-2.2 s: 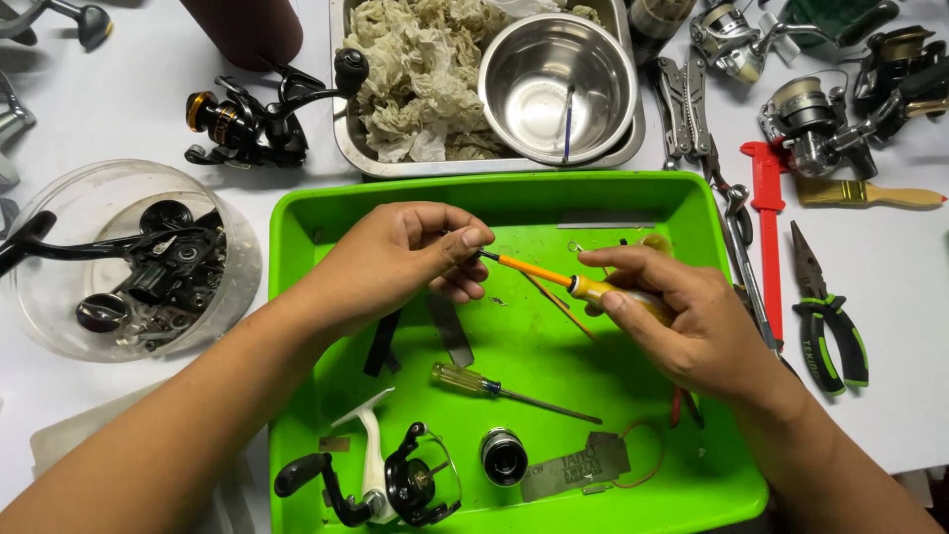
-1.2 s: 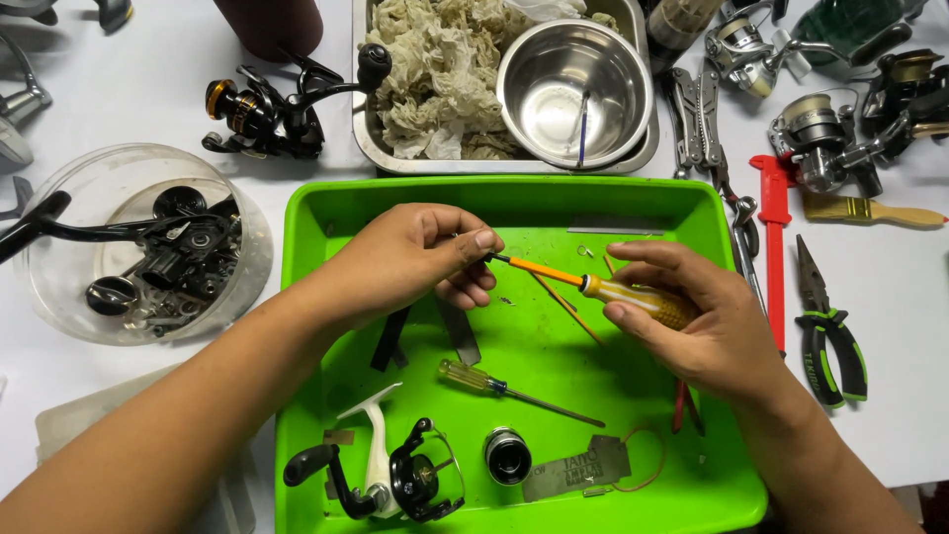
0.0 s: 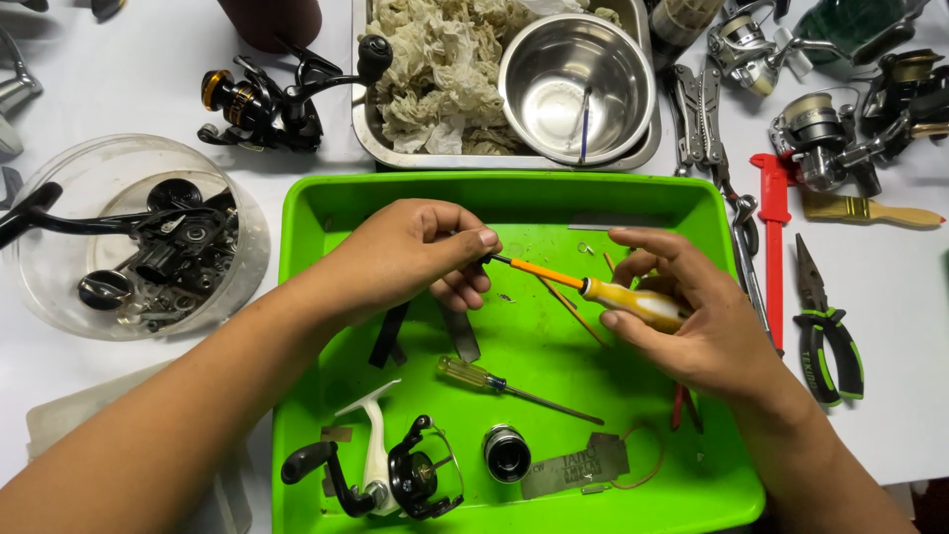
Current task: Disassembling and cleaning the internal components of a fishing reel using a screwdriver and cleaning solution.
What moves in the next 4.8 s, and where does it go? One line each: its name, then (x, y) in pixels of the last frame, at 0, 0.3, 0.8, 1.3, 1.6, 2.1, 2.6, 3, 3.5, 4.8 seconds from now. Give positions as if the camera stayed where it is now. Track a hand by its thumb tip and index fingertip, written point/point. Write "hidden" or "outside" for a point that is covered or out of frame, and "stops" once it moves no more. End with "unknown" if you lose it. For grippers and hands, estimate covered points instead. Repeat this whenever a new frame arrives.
yellow-handled screwdriver with orange shaft: (590, 289) (586, 289) (585, 288) (586, 289) (588, 287) (588, 284) (595, 284) (594, 285) (596, 284) (577, 437)
black round reel knob housing: (483, 260) (480, 260) (478, 262) (479, 261) (479, 261) (478, 258) (464, 246) hidden hidden (496, 244)
left hand: (495, 237)/(493, 256) (493, 238)/(492, 260) (494, 241)/(490, 260) (493, 240)/(490, 261) (494, 240)/(488, 260) (491, 235)/(490, 254) (464, 224)/(481, 241) (480, 259)/(488, 267) (478, 273)/(481, 278) (486, 247)/(522, 222)
right hand: (610, 323)/(614, 240) (612, 316)/(607, 241) (606, 323)/(610, 238) (604, 324)/(612, 234) (608, 318)/(608, 242) (614, 310)/(603, 256) (622, 304)/(607, 258) (621, 303)/(604, 262) (623, 304)/(608, 262) (604, 465)/(587, 431)

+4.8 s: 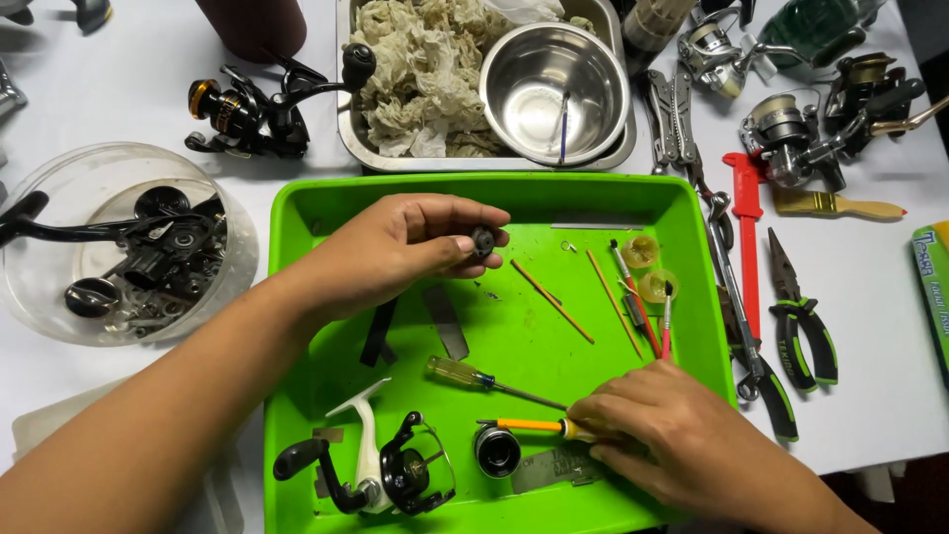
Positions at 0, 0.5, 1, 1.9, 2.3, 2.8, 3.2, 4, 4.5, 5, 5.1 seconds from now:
black round reel knob housing: (482, 242) (482, 243) (487, 239) (486, 233) (494, 231) (492, 227) (492, 218) (493, 211) (490, 208) stops
small dark round reel disc: hidden hidden hidden (498, 242) (519, 219) (523, 211) (534, 202) (535, 195) (532, 201) (526, 206) (526, 209)
left hand: (472, 245)/(507, 220) (475, 250)/(503, 223) (483, 251)/(495, 228) (483, 243)/(490, 219) (482, 242)/(497, 216) (478, 242)/(502, 208) (479, 234)/(500, 202) (480, 236)/(493, 198) (482, 234)/(494, 196) (477, 229)/(489, 188) (476, 231)/(488, 191)
right hand: (593, 455)/(576, 423) (500, 249)/(505, 229) (493, 245)/(495, 237) (502, 238)/(513, 237) (529, 223)/(526, 214) (536, 216)/(525, 206) (550, 206)/(526, 204) (550, 202)/(528, 208) (544, 204)/(523, 214) (547, 209)/(512, 212) (545, 213)/(511, 213)

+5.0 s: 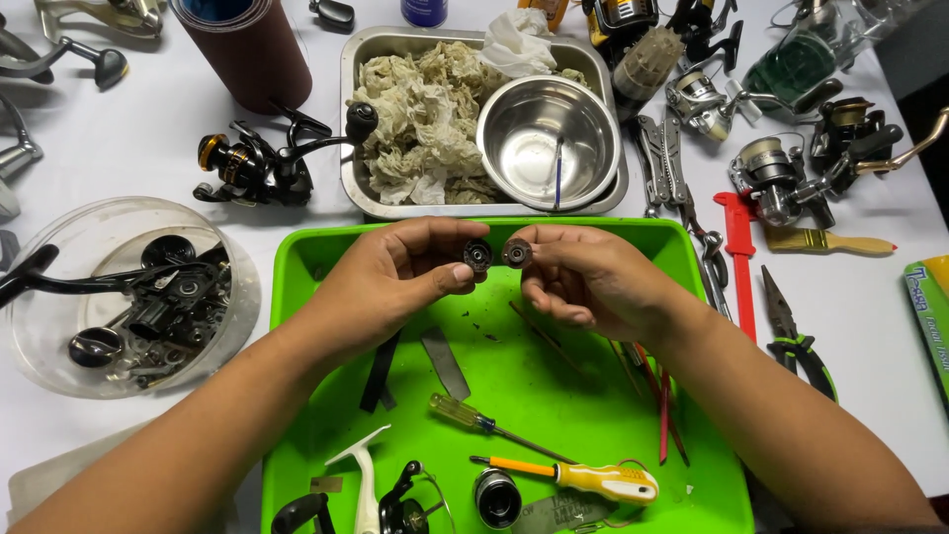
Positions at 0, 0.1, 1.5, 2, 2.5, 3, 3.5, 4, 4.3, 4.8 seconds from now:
black round reel knob housing: (477, 255) (475, 256) (469, 292) (483, 264) (516, 164) (505, 169) stops
small dark round reel disc: (516, 252) (516, 255) (503, 286) (552, 223) (553, 145) (524, 184) stops
left hand: (469, 273)/(481, 232) (468, 274)/(480, 234) (458, 308)/(479, 277) (472, 288)/(489, 247) (505, 181)/(520, 150) (501, 162)/(534, 130) (402, 172)/(440, 158) (346, 252)/(380, 258) (347, 264)/(381, 267) (329, 266)/(357, 268)
right hand: (538, 252)/(504, 254) (536, 255)/(503, 255) (514, 279)/(500, 291) (574, 221)/(542, 228) (564, 142)/(555, 150) (564, 138)/(546, 126) (474, 334)/(483, 326) (467, 313)/(497, 313) (478, 321)/(488, 312) (520, 194)/(519, 196)

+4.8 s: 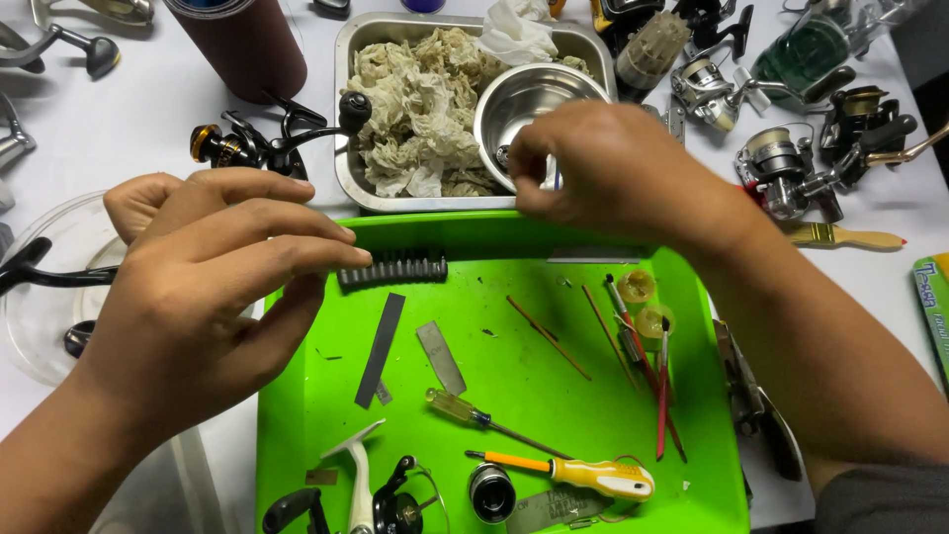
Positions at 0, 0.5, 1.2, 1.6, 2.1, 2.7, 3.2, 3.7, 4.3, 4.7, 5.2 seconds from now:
clear plastic bottle of green liquid: (827, 40) (827, 40) (827, 40) (827, 40) (827, 40) (794, 51) (740, 68) (704, 86) (673, 104) (665, 117) (666, 131)
blue bottle cap: hidden hidden hidden hidden hidden hidden outside outside (605, 14) (567, 31) (471, 83)
left hand: (326, 260)/(354, 262) (319, 253)/(348, 249) (317, 277)/(344, 267) (317, 273)/(372, 238) (382, 282)/(426, 244) (446, 31)/outside outside outside (611, 56)/outside outside/(515, 50) (481, 117)/(485, 64)
right hand: (523, 185)/(521, 188) (499, 216)/(516, 233) (520, 209)/(535, 219) (625, 126)/(613, 114) outside unknown

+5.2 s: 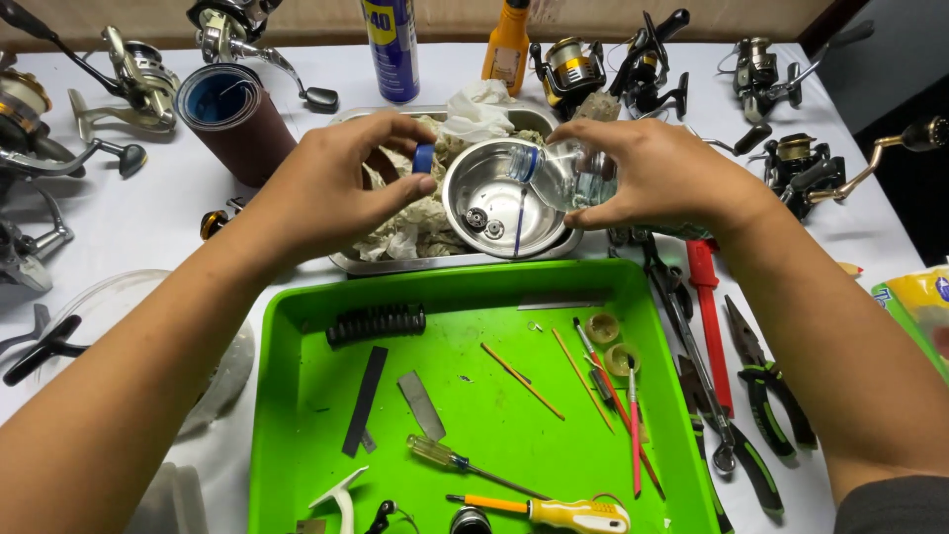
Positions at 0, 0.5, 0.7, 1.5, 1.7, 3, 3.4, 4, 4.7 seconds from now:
clear plastic bottle of green liquid: (611, 182) (614, 186) (614, 187) (614, 187) (615, 187) (617, 125) (625, 129) (608, 247) (742, 121)
blue bottle cap: (424, 160) (419, 199) (417, 198) (408, 193) (409, 191) (555, 10) (585, 26) (675, 74) outside
left hand: (433, 186)/(436, 145) (422, 226)/(424, 178) (421, 226)/(421, 180) (415, 220)/(415, 170) (414, 221)/(413, 170) (594, 26)/outside unknown
right hand: (575, 230)/(548, 141) (581, 228)/(559, 147) (584, 225)/(561, 146) (584, 230)/(560, 149) (582, 229)/(559, 147) (544, 152)/(602, 41) (550, 137)/(623, 50) (612, 270)/(554, 113) unknown

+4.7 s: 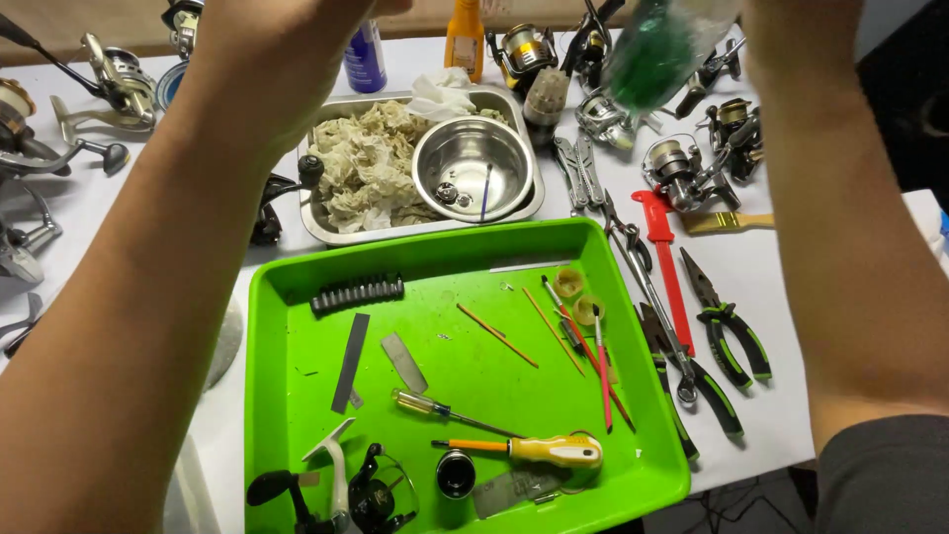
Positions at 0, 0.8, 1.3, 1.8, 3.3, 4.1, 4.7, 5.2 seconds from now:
black round reel knob housing: (446, 193) (446, 193) (446, 193) hidden (436, 149) (442, 149) (444, 163) (446, 167)
clear plastic bottle of green liquid: (668, 81) (732, 40) (708, 25) stops
thin blue paintbrush: (485, 194) (485, 194) (485, 194) (479, 204) (476, 140) (476, 150) (499, 126) (477, 141)
left hand: outside/(396, 8) (432, 138)/(444, 125) (442, 177)/(458, 170) (449, 189)/(454, 178) (436, 155)/(449, 132) (445, 174)/(451, 135) (448, 178)/(452, 151) (450, 183)/(454, 155)

